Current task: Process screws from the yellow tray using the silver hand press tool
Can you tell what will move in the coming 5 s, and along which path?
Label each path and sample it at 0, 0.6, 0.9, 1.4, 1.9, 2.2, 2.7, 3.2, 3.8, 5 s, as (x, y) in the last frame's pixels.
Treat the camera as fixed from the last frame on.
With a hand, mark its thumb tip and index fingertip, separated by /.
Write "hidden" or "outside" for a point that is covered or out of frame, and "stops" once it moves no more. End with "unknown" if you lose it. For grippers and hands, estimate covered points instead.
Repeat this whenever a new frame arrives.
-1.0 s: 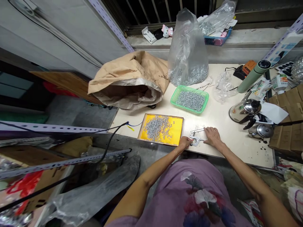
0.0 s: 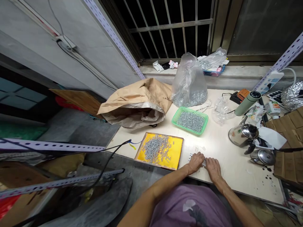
silver hand press tool: (202, 161) (198, 158) (196, 159) (195, 156) (192, 161) (192, 163) (195, 161) stops
left hand: (202, 165)/(203, 161) (201, 166)/(205, 161) (202, 179)/(208, 169) (183, 170)/(185, 171) (169, 157)/(171, 158) (167, 156)/(170, 157) (189, 165)/(189, 167) (190, 166)/(190, 169) (192, 169)/(190, 170) (192, 168)/(190, 170)
right hand: (207, 163)/(205, 161) (208, 161)/(207, 153) (207, 151)/(207, 151) (189, 163)/(189, 164) (186, 153)/(185, 155) (187, 129)/(186, 123) (204, 167)/(203, 166) (206, 166)/(205, 168) (207, 167)/(204, 168) (204, 166)/(202, 153)

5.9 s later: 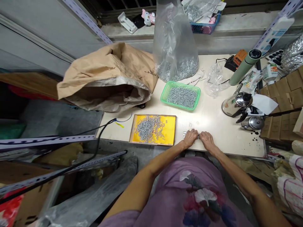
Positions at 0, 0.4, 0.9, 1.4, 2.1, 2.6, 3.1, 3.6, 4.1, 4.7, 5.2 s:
silver hand press tool: (197, 136) (197, 134) (187, 135) (188, 132) (185, 137) (189, 136) (188, 136) (188, 136) (188, 136) (194, 135) (194, 135)
left hand: (196, 138)/(196, 137) (196, 138)/(198, 132) (198, 147)/(202, 141) (164, 139)/(164, 141) (182, 137)/(183, 137) (185, 140)/(184, 142) (185, 141)/(184, 142) (185, 142)/(184, 143) (185, 141)/(184, 143) (193, 136)/(194, 134) (192, 138)/(195, 135)
right hand: (201, 137)/(199, 138) (200, 136)/(198, 129) (195, 128)/(194, 128) (182, 138)/(182, 141) (191, 134)/(189, 130) (199, 140)/(197, 140) (199, 140)/(197, 141) (197, 141)/(196, 128) (197, 138)/(195, 129) (198, 138)/(197, 134) (198, 140)/(196, 132)

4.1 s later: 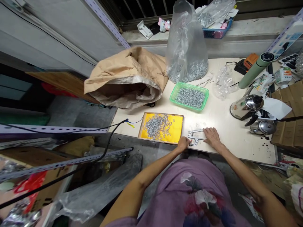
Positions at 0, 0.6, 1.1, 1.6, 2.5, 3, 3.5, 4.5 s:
silver hand press tool: (195, 136) (201, 136) (201, 135) (192, 135) stops
yellow tray of screws: (161, 127) (161, 127) (161, 127) (161, 127) (161, 127) (164, 128) (152, 127) (149, 125)
left hand: (191, 141)/(190, 143) (199, 137)/(200, 134) (199, 139)/(201, 135) (199, 149)/(203, 145) (160, 123)/(159, 118) (138, 127)/(139, 126) unknown
right hand: (203, 138)/(202, 129) (204, 138)/(203, 135) (204, 140)/(203, 132) (201, 128)/(199, 129) (188, 101)/(187, 95) (172, 121)/(171, 121) (166, 121)/(165, 121) (150, 121)/(150, 120)

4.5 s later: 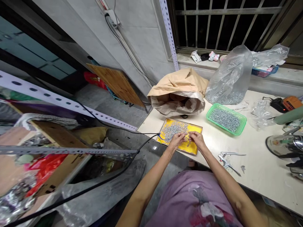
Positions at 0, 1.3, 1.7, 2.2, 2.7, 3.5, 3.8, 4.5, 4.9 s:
left hand: (187, 134)/(185, 136) (219, 161)/(217, 164) (218, 163)/(216, 164) (219, 166)/(217, 165) (218, 169)/(215, 169) (216, 168)/(214, 168) (226, 168)/(228, 159) (225, 162)/(227, 160) (224, 172)/(229, 168)
right hand: (189, 134)/(187, 133) (236, 167)/(234, 169) (236, 167)/(234, 170) (236, 168)/(233, 169) (227, 167)/(225, 151) (228, 166)/(226, 156) (229, 168)/(228, 158) (232, 164)/(230, 160) (236, 154)/(233, 154)

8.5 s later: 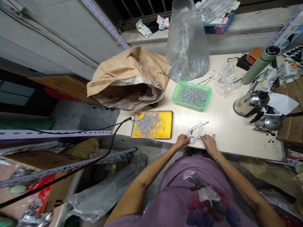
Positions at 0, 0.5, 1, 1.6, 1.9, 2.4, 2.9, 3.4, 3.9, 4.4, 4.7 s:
silver hand press tool: (193, 134) (194, 135) (194, 135) (194, 135) (194, 135) (198, 134) (202, 136) (202, 135) (193, 135) (193, 132) (192, 130)
left hand: (190, 140)/(189, 140) (189, 139)/(189, 141) (189, 139)/(189, 141) (189, 139)/(189, 141) (190, 139)/(189, 141) (196, 140)/(196, 134) (202, 139)/(202, 136) (201, 138)/(203, 134) (204, 147)/(206, 140) (171, 135)/(172, 135) (165, 127)/(165, 127)
right hand: (203, 139)/(201, 138) (204, 138)/(201, 138) (204, 139)/(201, 138) (201, 139)/(198, 124) (201, 138)/(199, 125) (201, 137)/(200, 130) (205, 137)/(204, 135) (205, 138)/(205, 132) (205, 126)/(204, 127) (187, 139)/(185, 141) (188, 134)/(184, 136)

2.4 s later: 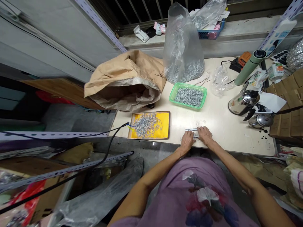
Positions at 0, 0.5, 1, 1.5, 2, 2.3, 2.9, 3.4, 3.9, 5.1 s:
silver hand press tool: (195, 134) (199, 135) (199, 134) (190, 135) (190, 131) (189, 130) (189, 133) (190, 132) (191, 132) (196, 132)
left hand: (193, 139)/(193, 133) (199, 138)/(199, 135) (198, 137)/(200, 133) (200, 145)/(203, 139) (168, 135)/(169, 136) (162, 127)/(163, 127) (175, 132)/(177, 132) (185, 134)/(185, 135) (185, 136)/(185, 138) (193, 136)/(195, 129)
right hand: (198, 136)/(196, 129) (202, 137)/(201, 134) (202, 136)/(201, 131) (201, 125)/(200, 126) (184, 138)/(183, 140) (185, 134)/(182, 136) (188, 102)/(188, 92) (196, 138)/(194, 137) (199, 137)/(196, 137) (197, 135)/(196, 126)

